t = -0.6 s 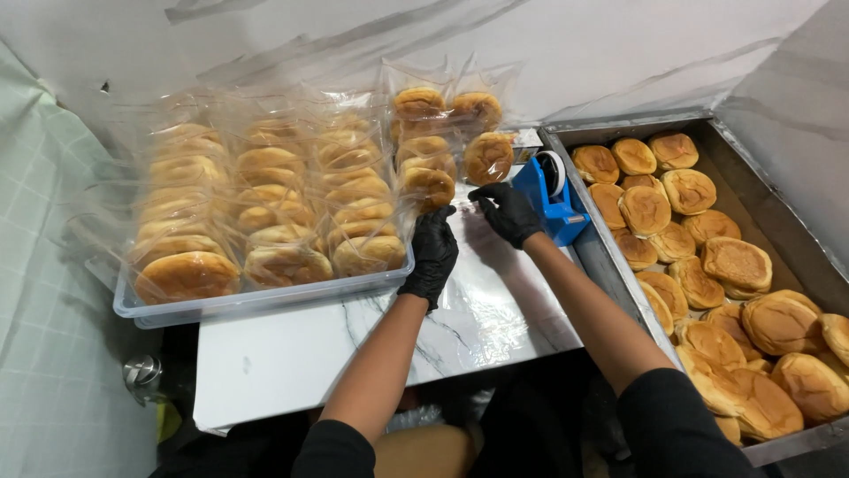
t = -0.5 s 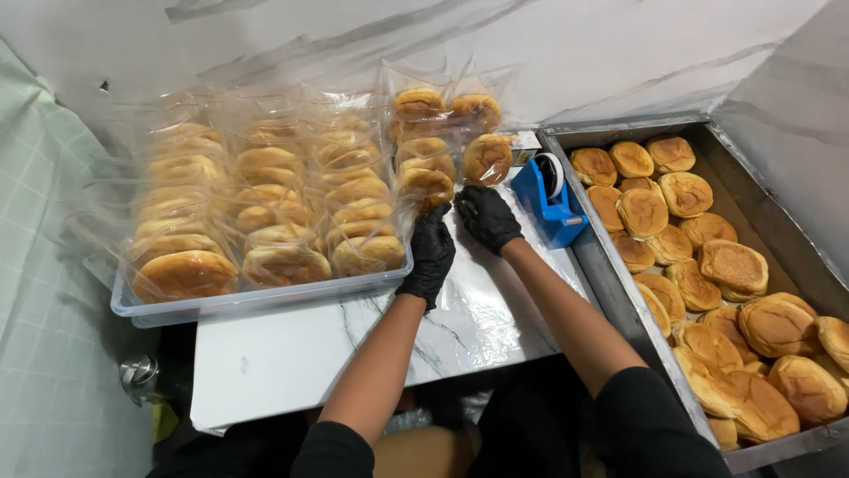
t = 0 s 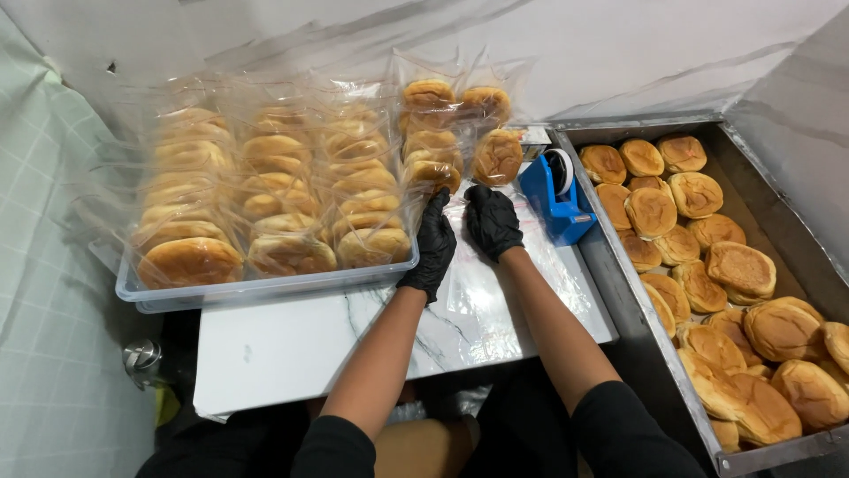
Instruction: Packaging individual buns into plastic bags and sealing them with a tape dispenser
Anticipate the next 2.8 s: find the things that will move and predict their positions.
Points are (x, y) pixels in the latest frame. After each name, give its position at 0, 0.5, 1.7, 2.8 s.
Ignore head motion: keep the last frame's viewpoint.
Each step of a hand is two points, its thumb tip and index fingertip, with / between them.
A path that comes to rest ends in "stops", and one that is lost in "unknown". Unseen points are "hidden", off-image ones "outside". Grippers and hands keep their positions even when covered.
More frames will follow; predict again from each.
stack of clear plastic bags: (512, 280) (523, 293) (527, 295) (546, 314)
left hand: (442, 214)/(448, 191) (447, 215)/(453, 190) (495, 239)/(475, 204) (514, 265)/(497, 237)
right hand: (468, 205)/(467, 195) (473, 221)/(466, 206) (594, 313)/(578, 309) (574, 348)/(574, 333)

